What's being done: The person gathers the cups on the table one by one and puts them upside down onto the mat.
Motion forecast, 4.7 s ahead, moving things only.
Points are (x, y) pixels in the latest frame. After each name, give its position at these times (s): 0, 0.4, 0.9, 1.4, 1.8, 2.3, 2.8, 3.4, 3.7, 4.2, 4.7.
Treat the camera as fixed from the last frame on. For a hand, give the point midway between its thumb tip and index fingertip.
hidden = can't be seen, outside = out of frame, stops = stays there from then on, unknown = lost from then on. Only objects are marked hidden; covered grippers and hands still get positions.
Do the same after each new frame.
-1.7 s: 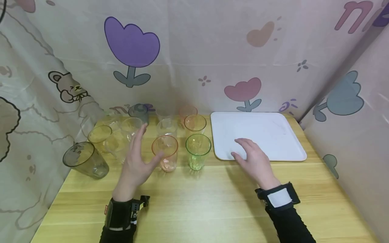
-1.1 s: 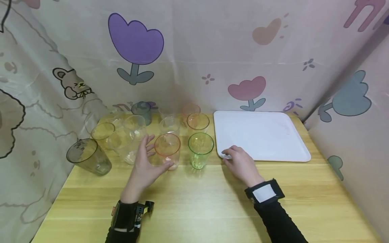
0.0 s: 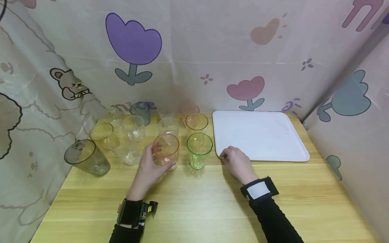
tall pink transparent cup: (166, 151) (165, 151) (160, 143) (159, 135) (169, 132) (182, 131) (195, 133) (204, 134) (208, 134) (244, 118) (273, 106)
left hand: (167, 154) (166, 154) (160, 146) (154, 137) (161, 133) (174, 130) (189, 129) (197, 132) (201, 133) (229, 155) (230, 166)
right hand: (226, 160) (226, 160) (227, 160) (226, 160) (225, 154) (225, 135) (218, 136) (220, 140) (226, 138) (270, 118) (290, 99)

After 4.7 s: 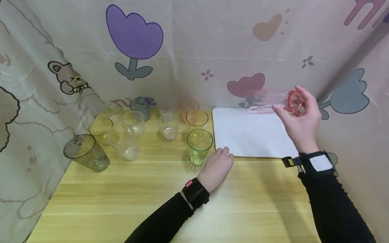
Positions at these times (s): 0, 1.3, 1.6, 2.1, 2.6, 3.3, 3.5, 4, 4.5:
tall pink transparent cup: (275, 102) (284, 107) (283, 107) (281, 107) (286, 108) stops
left hand: (230, 163) (231, 156) (231, 156) (230, 156) (230, 156) (243, 152) (241, 151) (223, 141) (195, 139)
right hand: (292, 96) (296, 97) (292, 97) (291, 97) (293, 87) (267, 97) (256, 105) (233, 128) (224, 149)

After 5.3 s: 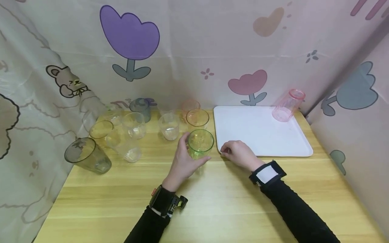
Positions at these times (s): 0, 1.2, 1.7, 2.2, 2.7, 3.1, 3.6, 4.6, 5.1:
tall green transparent cup: (199, 146) (198, 145) (204, 140) (207, 143) (211, 143) (231, 131) (256, 119) (283, 109) (289, 115)
left hand: (201, 146) (198, 140) (193, 137) (196, 139) (200, 141) (211, 142) (229, 147) (230, 155) (229, 155)
right hand: (225, 155) (228, 138) (222, 140) (218, 147) (224, 147) (247, 133) (275, 112) (294, 93) (301, 99)

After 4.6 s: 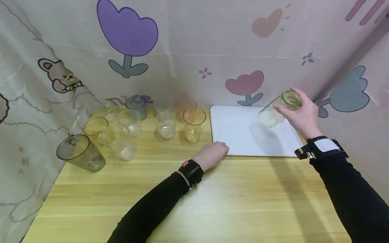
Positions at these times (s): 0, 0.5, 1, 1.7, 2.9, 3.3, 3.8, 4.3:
tall green transparent cup: (279, 109) (285, 116) (289, 120) (291, 121) (296, 123) stops
left hand: (226, 155) (225, 155) (225, 155) (225, 155) (226, 144) (212, 131) (195, 123) (194, 122)
right hand: (290, 94) (296, 101) (301, 106) (304, 108) (257, 114) (233, 137) (221, 155) (222, 155)

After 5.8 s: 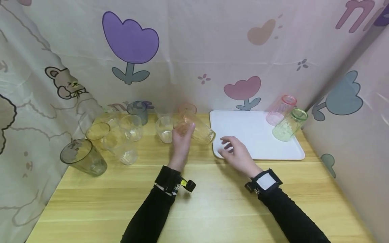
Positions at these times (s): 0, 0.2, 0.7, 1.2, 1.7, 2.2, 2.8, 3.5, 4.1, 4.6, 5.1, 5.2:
tall amber transparent cup: (196, 128) (198, 129) (207, 134) (211, 134) (223, 127) (253, 127) (277, 130) (291, 136) (296, 139) stops
left hand: (192, 124) (194, 123) (197, 125) (201, 127) (216, 134) (227, 152) (225, 158) (225, 157) (225, 157) (227, 158) (224, 152) (221, 148)
right hand: (223, 146) (224, 139) (219, 138) (221, 139) (236, 130) (268, 120) (289, 120) (303, 124) (311, 127) (312, 127) (284, 120) (275, 121)

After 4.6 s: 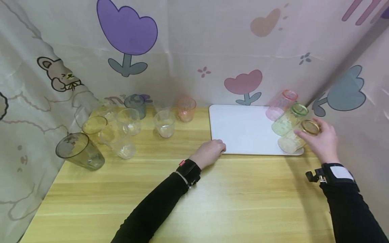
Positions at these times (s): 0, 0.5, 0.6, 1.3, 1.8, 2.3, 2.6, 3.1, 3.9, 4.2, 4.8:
short clear glass: (164, 124) (164, 124) (164, 124) (164, 124) (164, 124) (164, 122) (165, 121) (166, 120) (174, 118) (177, 118) (191, 121)
left hand: (227, 154) (223, 148) (221, 144) (184, 122) (161, 118) (165, 122) (167, 122) (167, 117) (171, 117) (176, 116) (186, 116)
right hand: (313, 123) (286, 116) (277, 117) (226, 134) (216, 148) (219, 152) (219, 151) (218, 153) (215, 131) (212, 119) (200, 125)

